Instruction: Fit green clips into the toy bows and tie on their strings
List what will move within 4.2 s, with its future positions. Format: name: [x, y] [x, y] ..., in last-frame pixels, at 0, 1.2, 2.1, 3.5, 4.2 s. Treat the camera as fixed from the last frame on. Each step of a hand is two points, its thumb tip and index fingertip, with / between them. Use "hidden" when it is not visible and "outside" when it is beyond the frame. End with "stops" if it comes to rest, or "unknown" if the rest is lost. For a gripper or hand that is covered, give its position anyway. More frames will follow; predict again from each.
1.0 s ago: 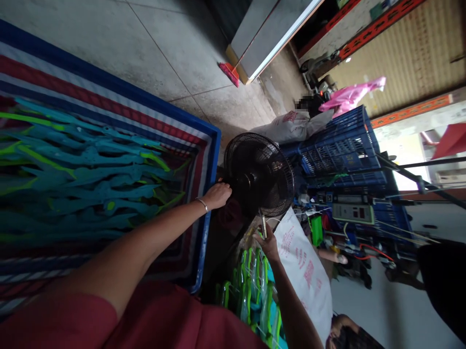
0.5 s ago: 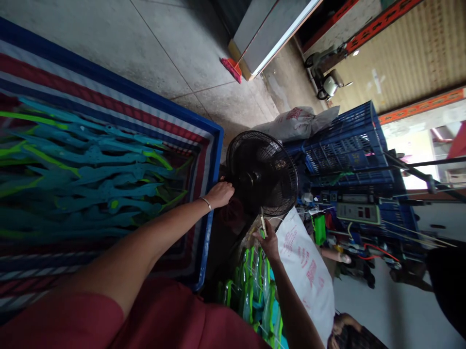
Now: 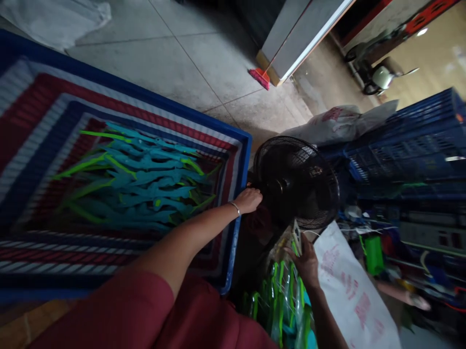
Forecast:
white smartphone: [296, 238] [297, 236] [313, 239] [309, 245] [279, 236]
right hand: [288, 246]/[299, 233] [289, 244]/[297, 233] [302, 245]/[315, 234] [301, 252]/[307, 238] [279, 247]/[285, 234]

